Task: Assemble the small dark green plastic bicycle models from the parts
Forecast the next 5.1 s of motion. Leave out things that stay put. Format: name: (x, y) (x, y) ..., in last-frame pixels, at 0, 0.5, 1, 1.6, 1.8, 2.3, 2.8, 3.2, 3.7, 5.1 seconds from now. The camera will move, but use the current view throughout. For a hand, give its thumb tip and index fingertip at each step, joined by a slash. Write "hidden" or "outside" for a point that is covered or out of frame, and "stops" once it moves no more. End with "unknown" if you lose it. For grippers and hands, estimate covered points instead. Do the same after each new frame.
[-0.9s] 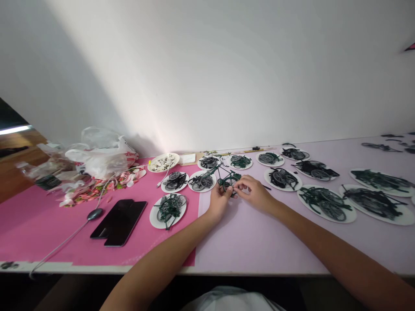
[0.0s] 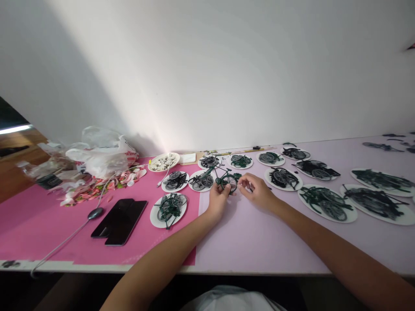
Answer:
right hand: (239, 187)/(239, 187) (231, 196)/(228, 195) (230, 192)/(227, 194) (234, 193)/(234, 194) (236, 193)/(236, 196) (240, 195)/(236, 193) (239, 195)/(236, 196) (238, 195)/(237, 196) (238, 188)/(238, 188) (234, 187)/(235, 189)

